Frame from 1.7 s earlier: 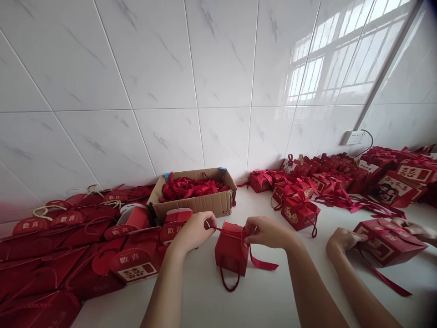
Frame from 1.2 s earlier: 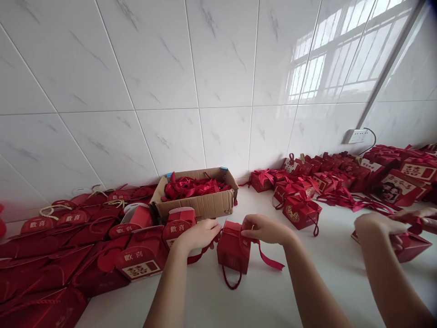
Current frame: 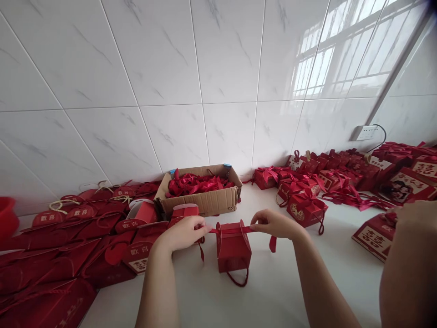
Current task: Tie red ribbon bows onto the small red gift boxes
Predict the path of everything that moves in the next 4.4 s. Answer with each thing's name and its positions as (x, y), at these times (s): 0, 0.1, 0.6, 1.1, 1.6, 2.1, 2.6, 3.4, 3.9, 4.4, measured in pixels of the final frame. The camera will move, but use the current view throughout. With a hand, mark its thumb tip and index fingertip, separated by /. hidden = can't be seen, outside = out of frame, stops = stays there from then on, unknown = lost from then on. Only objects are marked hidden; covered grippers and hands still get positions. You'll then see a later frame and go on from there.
red satin ribbon: (231, 231) (231, 230) (228, 231) (227, 233) (231, 206) (232, 212) (229, 218) (227, 205) (230, 228) (229, 232)
left hand: (214, 226)/(203, 235) (213, 223)/(200, 233) (206, 201)/(210, 208) (187, 193)/(204, 192) (224, 209)/(228, 205) (231, 210)/(228, 197) (226, 215)/(227, 205) (213, 199)/(208, 189) (168, 229)/(174, 220) (215, 218)/(209, 221)
right hand: (248, 226)/(255, 231) (250, 228)/(264, 238) (263, 206)/(267, 224) (268, 198)/(260, 193) (244, 210)/(237, 206) (235, 215)/(232, 225) (237, 213)/(232, 216) (254, 202)/(247, 198) (282, 215)/(279, 219) (254, 218)/(251, 211)

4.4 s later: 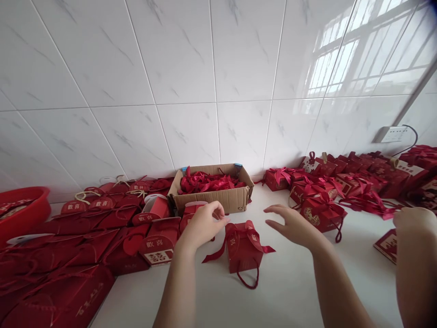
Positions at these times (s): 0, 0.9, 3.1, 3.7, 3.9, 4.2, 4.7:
small red gift box with cord handle: (244, 248) (244, 248) (250, 252) stops
red satin ribbon: (243, 232) (242, 228) (250, 235) (256, 230) stops
left hand: (229, 217)/(222, 219) (241, 234)/(230, 237) (240, 243)/(232, 227) (254, 238)/(251, 237) (255, 238)/(251, 236) (255, 236)/(253, 236) (256, 234)/(252, 235)
right hand: (267, 219)/(264, 212) (250, 224)/(265, 235) (270, 239)/(266, 239) (264, 229)/(266, 229) (263, 225)/(266, 231) (265, 217)/(263, 224) (270, 211)/(259, 210)

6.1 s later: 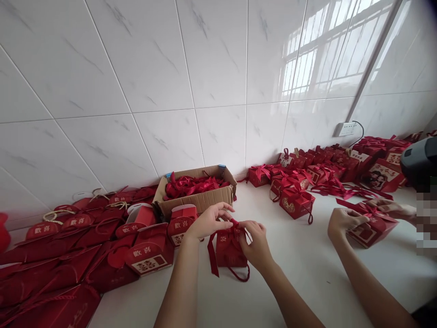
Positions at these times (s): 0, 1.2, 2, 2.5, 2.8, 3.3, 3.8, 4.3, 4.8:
small red gift box with cord handle: (231, 248) (231, 249) (234, 257) (233, 260) (234, 261) (234, 262) (234, 260) (235, 257) (230, 261)
red satin ribbon: (234, 227) (228, 230) (233, 229) (232, 232) (233, 231) (232, 233) (233, 231) (233, 231) (234, 238)
left hand: (234, 225)/(234, 213) (223, 230)/(221, 231) (237, 222)/(239, 221) (230, 235)/(228, 240) (226, 236)/(226, 242) (233, 241)/(232, 237) (228, 236)/(232, 238) (226, 231)/(233, 229) (228, 239)/(233, 240)
right hand: (242, 232)/(236, 229) (235, 233)/(230, 234) (234, 241)/(232, 248) (233, 238)/(234, 249) (236, 239)/(235, 247) (238, 235)/(236, 237) (236, 236)/(231, 239) (233, 235)/(232, 245) (240, 235)/(235, 232)

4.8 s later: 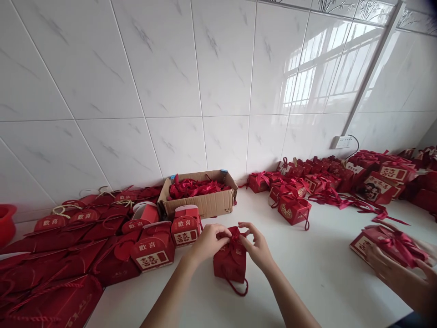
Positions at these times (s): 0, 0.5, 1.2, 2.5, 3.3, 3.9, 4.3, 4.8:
left hand: (228, 238)/(233, 239) (228, 239)/(233, 240) (222, 240)/(225, 241) (225, 240)/(217, 246) (238, 238)/(230, 242) (238, 237)/(231, 237) (235, 230)/(222, 236) (236, 236)/(221, 237)
right hand: (240, 235)/(235, 232) (249, 231)/(247, 241) (240, 242)/(228, 243) (251, 241)/(230, 243) (247, 232)/(240, 234) (242, 235)/(243, 236) (242, 234)/(249, 242) (241, 234)/(247, 243)

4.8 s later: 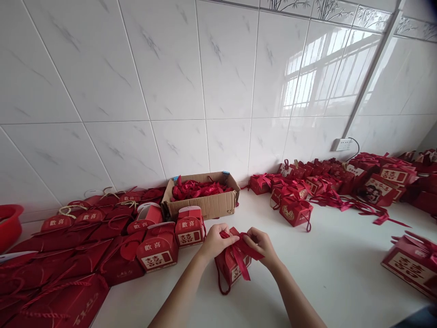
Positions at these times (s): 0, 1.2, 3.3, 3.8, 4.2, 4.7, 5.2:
small red gift box with cord handle: (233, 261) (268, 195) stops
red satin ribbon: (238, 242) (269, 187) stops
small red gift box with cord handle: (190, 227) (189, 229) (219, 239) (217, 242) stops
red satin ribbon: hidden hidden hidden (264, 252) (264, 254) (260, 255) (242, 252)
left hand: (239, 237)/(225, 238) (186, 228)/(188, 218) (212, 239)/(219, 221) (218, 228)/(221, 222) (209, 249)/(209, 250) (222, 226)/(226, 225) (216, 213)/(220, 217)
right hand: (244, 235)/(250, 243) (258, 226)/(274, 212) unknown

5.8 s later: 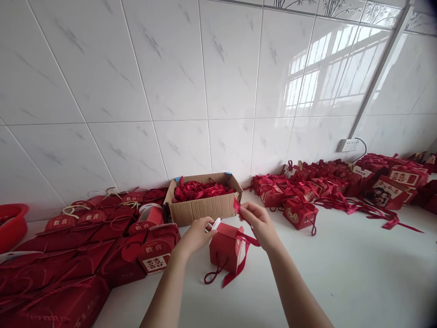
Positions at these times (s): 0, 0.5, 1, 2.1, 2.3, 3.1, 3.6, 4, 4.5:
red satin ribbon: (246, 241) (246, 254) (246, 254) (245, 254) (217, 228) (226, 236) stops
left hand: (217, 229)/(217, 229) (221, 228)/(223, 226) (220, 228)/(222, 224) (209, 215)/(208, 221) (171, 202)/(169, 200) (221, 232)/(210, 241) (213, 230)/(206, 229) stops
right hand: (240, 208)/(240, 218) (230, 228)/(233, 237) (229, 227)/(230, 235) (230, 222)/(229, 225) (246, 227)/(242, 224) (238, 247)/(239, 243) (234, 232)/(245, 239) (244, 237)/(257, 246) (245, 236)/(257, 244)

